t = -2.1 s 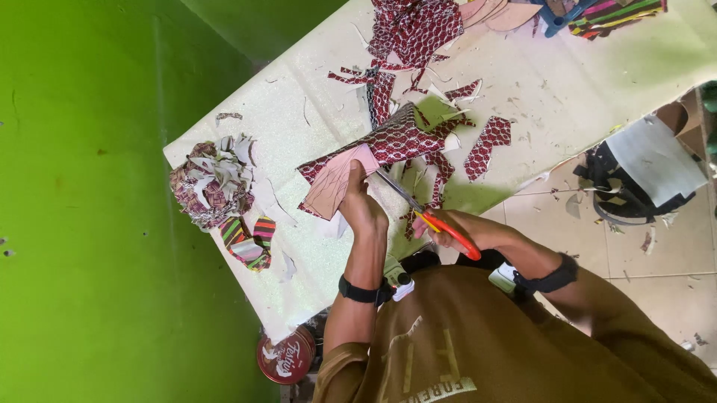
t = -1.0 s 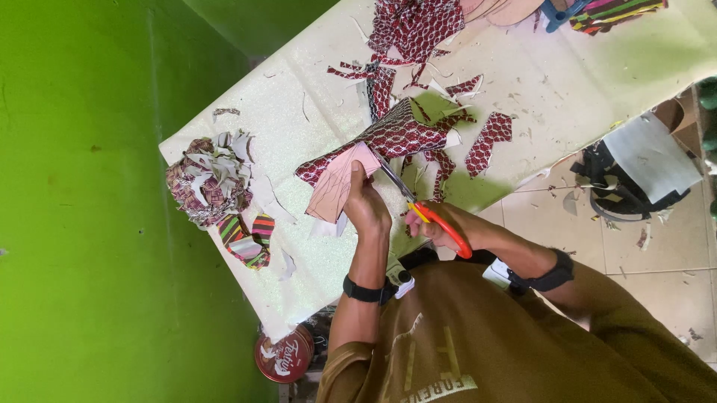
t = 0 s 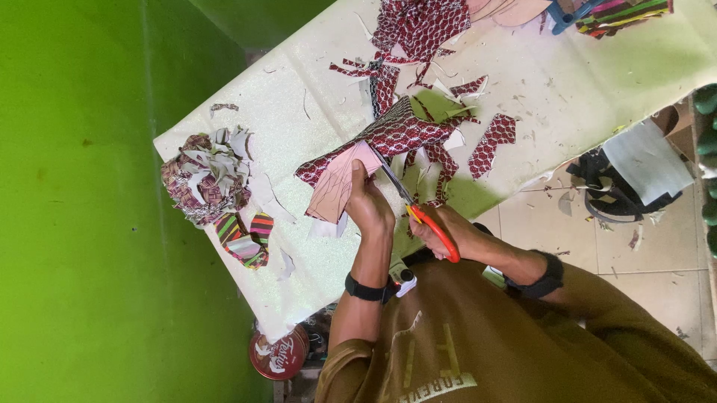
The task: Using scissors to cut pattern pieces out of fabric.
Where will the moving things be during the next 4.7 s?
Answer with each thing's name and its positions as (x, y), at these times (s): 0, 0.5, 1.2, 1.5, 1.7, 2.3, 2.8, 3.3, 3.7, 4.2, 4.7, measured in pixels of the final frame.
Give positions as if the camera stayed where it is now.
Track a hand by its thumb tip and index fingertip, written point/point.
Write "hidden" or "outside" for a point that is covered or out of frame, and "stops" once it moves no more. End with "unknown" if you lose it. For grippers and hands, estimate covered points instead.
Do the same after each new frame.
scissors with red and yellow handles: (410, 204) (416, 206) (420, 204) (426, 208) (429, 211) (431, 211) (418, 206) (411, 211) stops
pink paper pattern template: (339, 180) (342, 182) (345, 174) (335, 165) (337, 165) (341, 169) (349, 176) (351, 186) (352, 188) (359, 190) (360, 190)
large maroon patterned fabric piece: (388, 134) (391, 136) (397, 144) (395, 147) (397, 150) (394, 150) (395, 151) (389, 152) stops
left hand: (354, 165)/(355, 157) (360, 168)/(357, 161) (363, 162)/(358, 157) (352, 154)/(347, 149) (355, 154)/(353, 151) (359, 157)/(356, 154) (366, 164)/(362, 160) (366, 175)/(364, 170) (366, 177)/(363, 173) (373, 181)/(371, 177) (375, 179)/(376, 176)
right hand: (413, 228)/(420, 235) (415, 226)/(417, 232) (432, 210)/(420, 231) (448, 213)/(424, 237) (445, 217)/(425, 240) (457, 218)/(428, 239) (435, 208)/(409, 238) (430, 225)/(406, 234) (423, 218)/(404, 236) (422, 212)/(410, 231) (414, 223)/(411, 234)

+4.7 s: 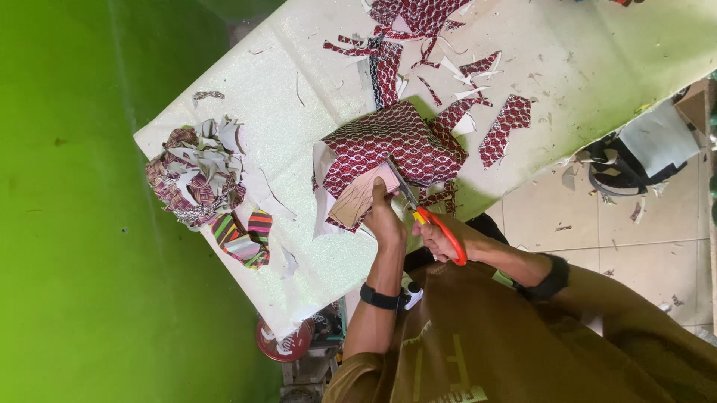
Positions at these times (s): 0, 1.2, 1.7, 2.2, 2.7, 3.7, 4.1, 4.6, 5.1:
left hand: (378, 180)/(379, 176) (380, 179)/(386, 175) (382, 180)/(388, 179) (383, 181)/(391, 183) (384, 182)/(388, 182) (386, 183)/(387, 180) (388, 183)/(393, 184) (388, 182)/(391, 182) (380, 186)/(379, 183)
right hand: (420, 226)/(416, 235) (436, 226)/(416, 232) (432, 230)/(418, 235) (439, 222)/(418, 233) (432, 217)/(420, 231) (427, 216)/(420, 228) (435, 211)/(416, 222) stops

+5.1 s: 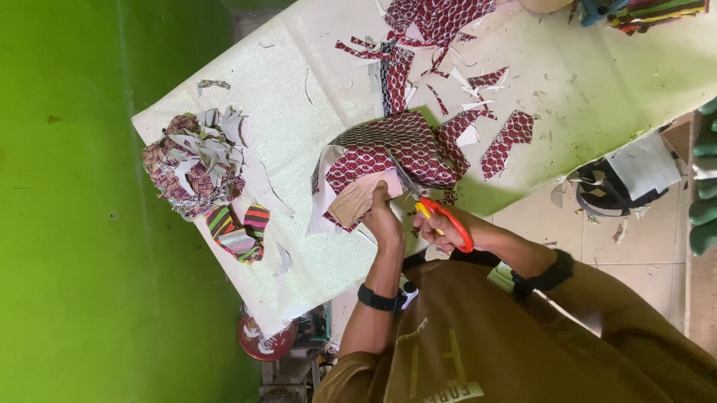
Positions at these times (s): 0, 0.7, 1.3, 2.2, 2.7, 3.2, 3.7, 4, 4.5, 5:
scissors with red and yellow handles: (421, 200) (503, 180) (511, 171) (475, 192) (497, 157) (559, 130) (574, 102) (530, 152) (516, 165) (503, 166)
pink paper pattern template: (363, 195) (358, 185) (361, 201) (370, 220) (367, 215) (387, 202) (394, 187) stops
large maroon patterned fabric piece: (390, 151) (394, 150) (393, 158) (390, 172) (390, 172) (412, 160) (425, 149) stops
left hand: (380, 184)/(379, 181) (375, 178)/(372, 172) (381, 195)/(376, 190) (390, 214)/(382, 212) (387, 211)/(381, 208) (407, 198)/(402, 194) (415, 182)/(408, 179) (410, 181)/(407, 176) (408, 184)/(407, 180) (415, 186)/(412, 183)
right hand: (433, 212)/(417, 227) (511, 199)/(515, 177) (534, 194)/(513, 172) (504, 186)/(492, 209) (508, 177)/(502, 163) (568, 153)/(535, 141) (596, 125)/(554, 123) (551, 150)/(538, 176) (535, 151)/(528, 190) (520, 160)/(511, 184)

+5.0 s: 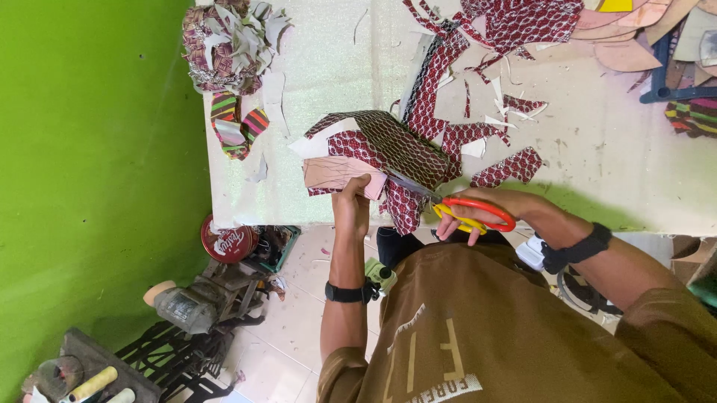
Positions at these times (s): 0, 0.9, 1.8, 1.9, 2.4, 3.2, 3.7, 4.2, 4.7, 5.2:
scissors with red and yellow handles: (441, 203) (426, 202) (414, 194) (414, 194) (410, 191) (404, 189) stops
large maroon patterned fabric piece: (388, 153) (383, 153) (379, 151) (378, 150) (379, 150) (373, 150) stops
left hand: (364, 178)/(363, 174) (358, 188)/(350, 182) stops
right hand: (452, 204)/(443, 223) (444, 200)/(431, 231) (434, 193)/(423, 220) (433, 192)/(427, 218) (432, 193)/(423, 215) (431, 187)/(417, 215) (439, 189)/(416, 212) (441, 188)/(412, 213) (436, 194)/(413, 211) (430, 195)/(408, 211)

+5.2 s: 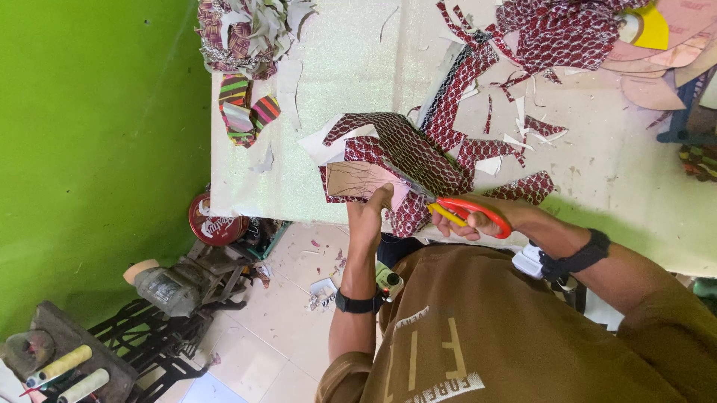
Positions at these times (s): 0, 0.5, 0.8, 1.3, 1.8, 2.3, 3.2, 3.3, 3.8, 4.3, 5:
scissors with red and yellow handles: (436, 203) (430, 202) (430, 201) (425, 199) (422, 194) (415, 190) (418, 185) stops
large maroon patterned fabric piece: (406, 156) (407, 155) (405, 155) (403, 155) (403, 152) (397, 149) stops
left hand: (386, 187)/(382, 182) (388, 189)/(385, 183) (388, 190)/(383, 180) (387, 191)/(384, 185) (388, 190)/(384, 182) (386, 192)/(381, 182) (389, 194)/(384, 185) (388, 193)/(384, 185) (390, 195)/(384, 186) (391, 196)/(387, 186) (395, 201)/(390, 189)
right hand: (475, 218)/(438, 225) (469, 209)/(427, 224) (467, 212)/(426, 224) (460, 210)/(425, 221) (458, 206)/(421, 214) (446, 203)/(414, 212) (449, 199)/(418, 204) (450, 199)/(417, 208) (427, 191)/(426, 202) (446, 203)/(436, 204) (443, 211)/(429, 200)

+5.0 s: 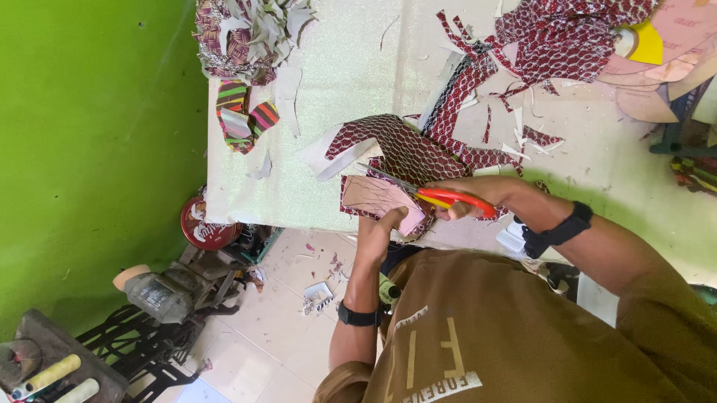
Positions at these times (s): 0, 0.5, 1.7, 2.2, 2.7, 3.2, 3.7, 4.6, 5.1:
scissors with red and yellow handles: (421, 193) (423, 193) (387, 197) (368, 219) (365, 255) (358, 245) (358, 236) stops
pink paper pattern template: (382, 198) (380, 199) (342, 207) (317, 214) (303, 217) (306, 220) (303, 216) (307, 221) (306, 222)
large maroon patterned fabric piece: (406, 154) (402, 154) (368, 171) (356, 179) (356, 189) (361, 192) (350, 189) (349, 195) (349, 197)
left hand: (402, 211)/(398, 199) (400, 216)/(395, 206) (355, 216)/(355, 209) (319, 204)/(316, 187) (306, 212)/(307, 199) (310, 215)/(309, 201) (307, 209)/(308, 197) (311, 216)/(312, 198) (314, 217)/(315, 204)
right hand: (452, 222)/(435, 210) (451, 215)/(428, 211) (364, 228)/(378, 212) (359, 243)/(358, 234) (372, 287)/(360, 269) (368, 275)/(354, 258) (370, 236)/(359, 254) (355, 258)/(362, 254) (360, 278)/(354, 255)

